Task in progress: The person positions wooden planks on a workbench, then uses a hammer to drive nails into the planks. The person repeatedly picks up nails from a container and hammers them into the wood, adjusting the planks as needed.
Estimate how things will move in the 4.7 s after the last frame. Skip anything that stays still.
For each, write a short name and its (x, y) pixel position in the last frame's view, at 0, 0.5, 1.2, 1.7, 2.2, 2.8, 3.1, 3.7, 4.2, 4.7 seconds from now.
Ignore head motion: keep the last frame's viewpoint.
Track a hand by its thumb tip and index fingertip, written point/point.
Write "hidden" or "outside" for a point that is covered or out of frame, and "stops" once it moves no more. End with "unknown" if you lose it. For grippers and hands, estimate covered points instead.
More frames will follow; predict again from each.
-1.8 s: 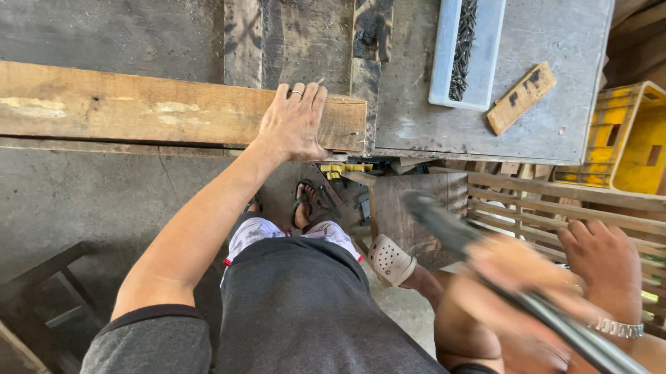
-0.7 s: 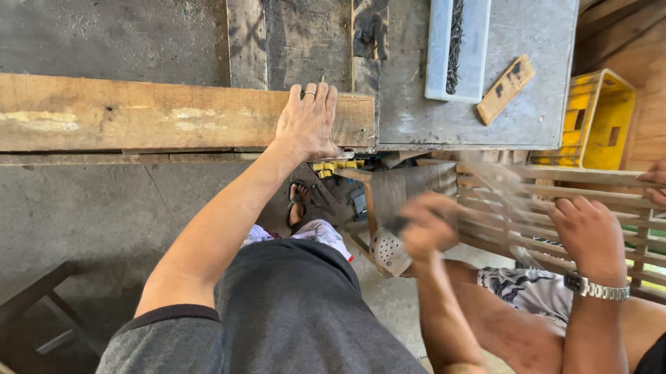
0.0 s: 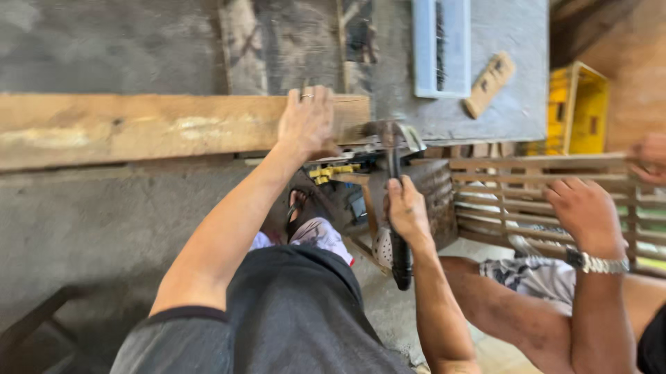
claw hammer with black grip: (394, 182) (391, 174) (397, 108) (393, 113) (393, 113) (393, 113) (393, 112) (431, 61) (274, 98) (204, 101)
long wooden plank: (185, 126) (178, 126) (191, 125) (175, 123) (175, 123) (175, 123) (175, 123) (175, 123) (175, 123) (157, 116)
handful of nails: hidden hidden hidden hidden (438, 52) (377, 147) (301, 192) (121, 226) outside hidden
left hand: (340, 155)/(326, 86) (330, 155)/(317, 86) (303, 159)/(292, 86) (303, 167)/(288, 123) (334, 188)/(328, 174) (367, 138)/(370, 128) (286, 183)/(296, 184) (92, 219)/(108, 218) outside (62, 172)/outside
right hand: (389, 177)/(387, 186) (388, 172)/(390, 178) (392, 119)/(398, 112) (407, 62)/(406, 56) (429, 49)/(430, 42) (383, 146)/(389, 139) (379, 129)/(394, 108) (410, 61)/(419, 56) (261, 105)/(274, 96) (186, 141)/(206, 92)

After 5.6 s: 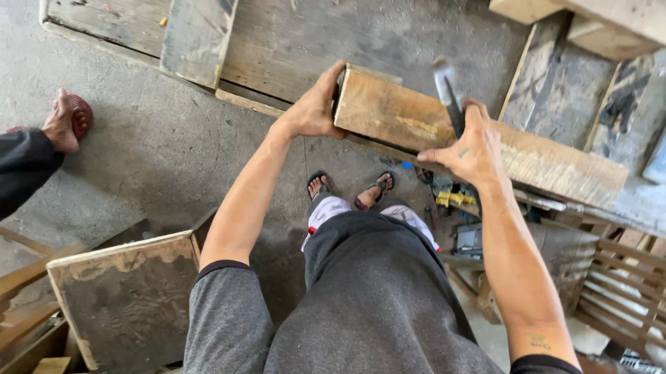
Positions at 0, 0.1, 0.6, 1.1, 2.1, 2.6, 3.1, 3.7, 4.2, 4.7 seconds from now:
claw hammer with black grip: (458, 123) (453, 116) (471, 120) (472, 126) (471, 130) (469, 129) (462, 128) (435, 90) (419, 88) (413, 85)
long wooden plank: (468, 135) (471, 135) (468, 136) (463, 134) (459, 134) (456, 132) (460, 134) (448, 130) stops
left hand: (346, 137)/(344, 58) (347, 134)/(346, 55) (348, 138)/(351, 60) (349, 142)/(353, 63) (348, 150)/(352, 72) (350, 150)/(345, 67) (357, 136)/(337, 117) (359, 129)/(330, 130) (355, 130)/(338, 127) (357, 130)/(332, 128)
right hand: (421, 156)/(463, 105) (422, 154)/(461, 106) (429, 150)/(470, 116) (431, 155)/(468, 115) (430, 164)/(465, 106) (426, 164)/(465, 101) (425, 169)/(461, 109) (408, 107)/(420, 81) (397, 109)/(418, 89) (397, 109)/(413, 90)

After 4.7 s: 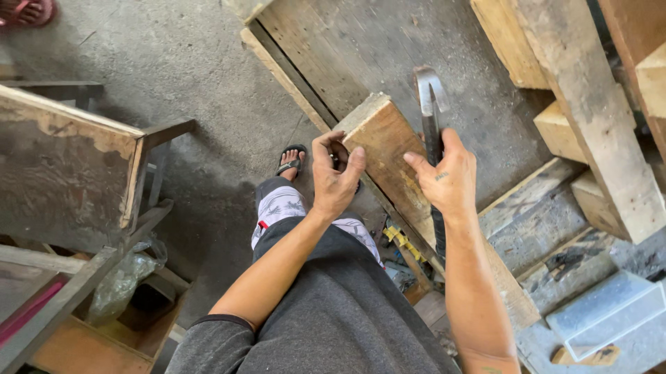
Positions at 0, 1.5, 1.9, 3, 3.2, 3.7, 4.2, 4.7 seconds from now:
claw hammer with black grip: (433, 145) (447, 153) (434, 154) (425, 123) (425, 122) (427, 123) (427, 121) (463, 173)
long wooden plank: (437, 203) (441, 199) (433, 199) (455, 220) (456, 224) (458, 223) (460, 228) (461, 241)
handful of nails: (338, 158) (361, 158) (339, 161) (357, 108) (358, 106) (359, 114) (368, 107) hidden
single nail: hidden hidden hidden (384, 107) (382, 105) (380, 111) (391, 102) (398, 112)
left hand: (360, 150)/(340, 133) (382, 155)/(359, 136) (354, 157)/(338, 144) (378, 106)/(374, 95) (378, 104)/(374, 95) (377, 107)/(373, 102) (387, 99)/(384, 92) (393, 104)/(394, 99)
right hand: (406, 155)/(430, 147) (421, 156)/(434, 148) (411, 159)/(439, 155) (403, 138)/(431, 133) (403, 137)/(431, 133) (402, 138)/(431, 131) (400, 136)/(432, 133) (445, 175)/(486, 136)

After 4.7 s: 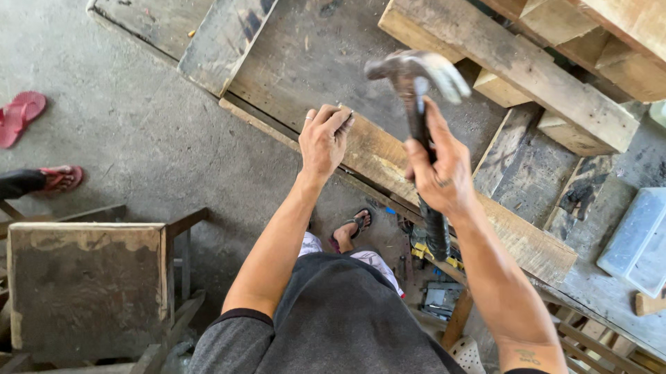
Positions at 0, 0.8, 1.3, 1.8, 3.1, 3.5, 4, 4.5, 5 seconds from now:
claw hammer with black grip: (421, 140) (426, 184) (415, 201) (487, 166) (407, 161) (403, 168) (407, 155) (504, 316) (522, 285)
long wooden plank: (453, 197) (453, 197) (440, 195) (430, 180) (446, 188) (449, 189) (457, 187) (431, 186) (415, 184)
left hand: (350, 117)/(349, 112) (354, 120)/(353, 115) (353, 147)/(320, 128) (361, 152)/(334, 138) (366, 149)/(338, 133) (363, 146)/(337, 132) (366, 137)/(340, 122) (303, 118)/(289, 103) (290, 108)/(292, 120)
right hand: (407, 146)/(425, 106) (416, 180)/(431, 141) (406, 194)/(418, 162) (476, 184)/(469, 175) (404, 157)/(415, 151) (392, 156)/(405, 150) (398, 158)/(410, 153) (497, 293)/(503, 303) (524, 262)/(528, 273)

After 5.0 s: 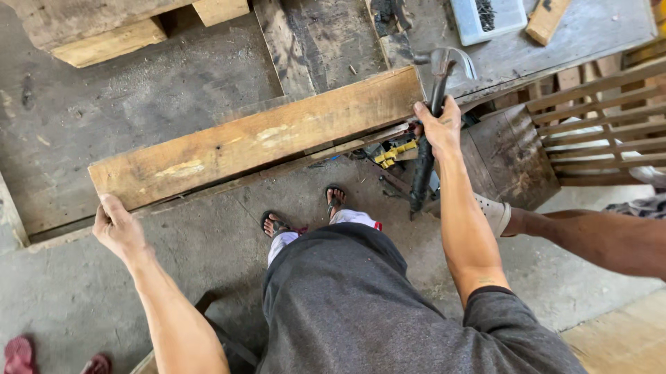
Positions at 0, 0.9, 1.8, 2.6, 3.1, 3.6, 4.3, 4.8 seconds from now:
claw hammer with black grip: (432, 119) (423, 114) (451, 130) (385, 134) (348, 145) (364, 161) (421, 216) (431, 216)
left hand: (101, 189)/(122, 192) (248, 99)/(239, 120) (235, 224)/(233, 223) (272, 165)/(229, 148) (275, 162)/(234, 147) (257, 233)/(260, 230) (238, 232)/(241, 234) (212, 102)/(204, 100)
right hand: (415, 101)/(427, 105) (405, 104)/(416, 104) (446, 106)/(454, 106) (367, 125)/(379, 129) (328, 142)/(339, 133) (355, 152)/(356, 158) (401, 217)/(412, 212) (414, 207)/(423, 209)

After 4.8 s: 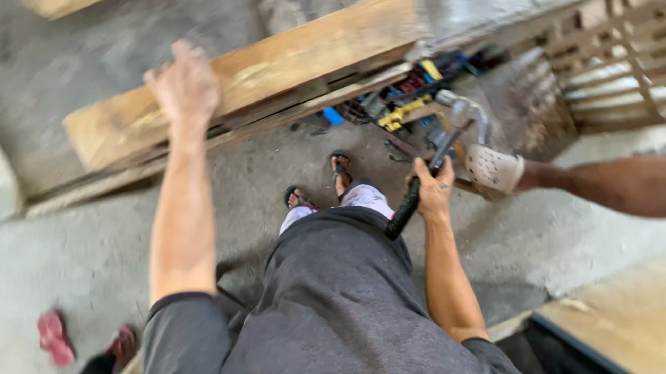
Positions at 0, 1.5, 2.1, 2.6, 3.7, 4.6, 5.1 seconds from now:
claw hammer with black grip: (434, 166) (452, 42) (474, 57) (406, 106) (361, 111) (376, 118) (366, 109)
long wooden plank: (250, 78) (263, 85) (260, 99) stops
single nail: hidden (220, 52) (280, 82) (284, 81) (297, 80) (296, 87) (296, 87)
left hand: (198, 51)/(190, 50) (218, 49)/(217, 56) (281, 83)/(277, 78) (284, 82)/(278, 75) (292, 91)/(291, 87) (276, 131)/(246, 61) (261, 130)/(246, 58)
right hand: (416, 157)/(426, 159) (423, 27)/(444, 21) (462, 45)/(477, 44) (405, 115)/(399, 111) (351, 121)/(356, 94) (365, 117)/(372, 119) (357, 113)/(360, 110)

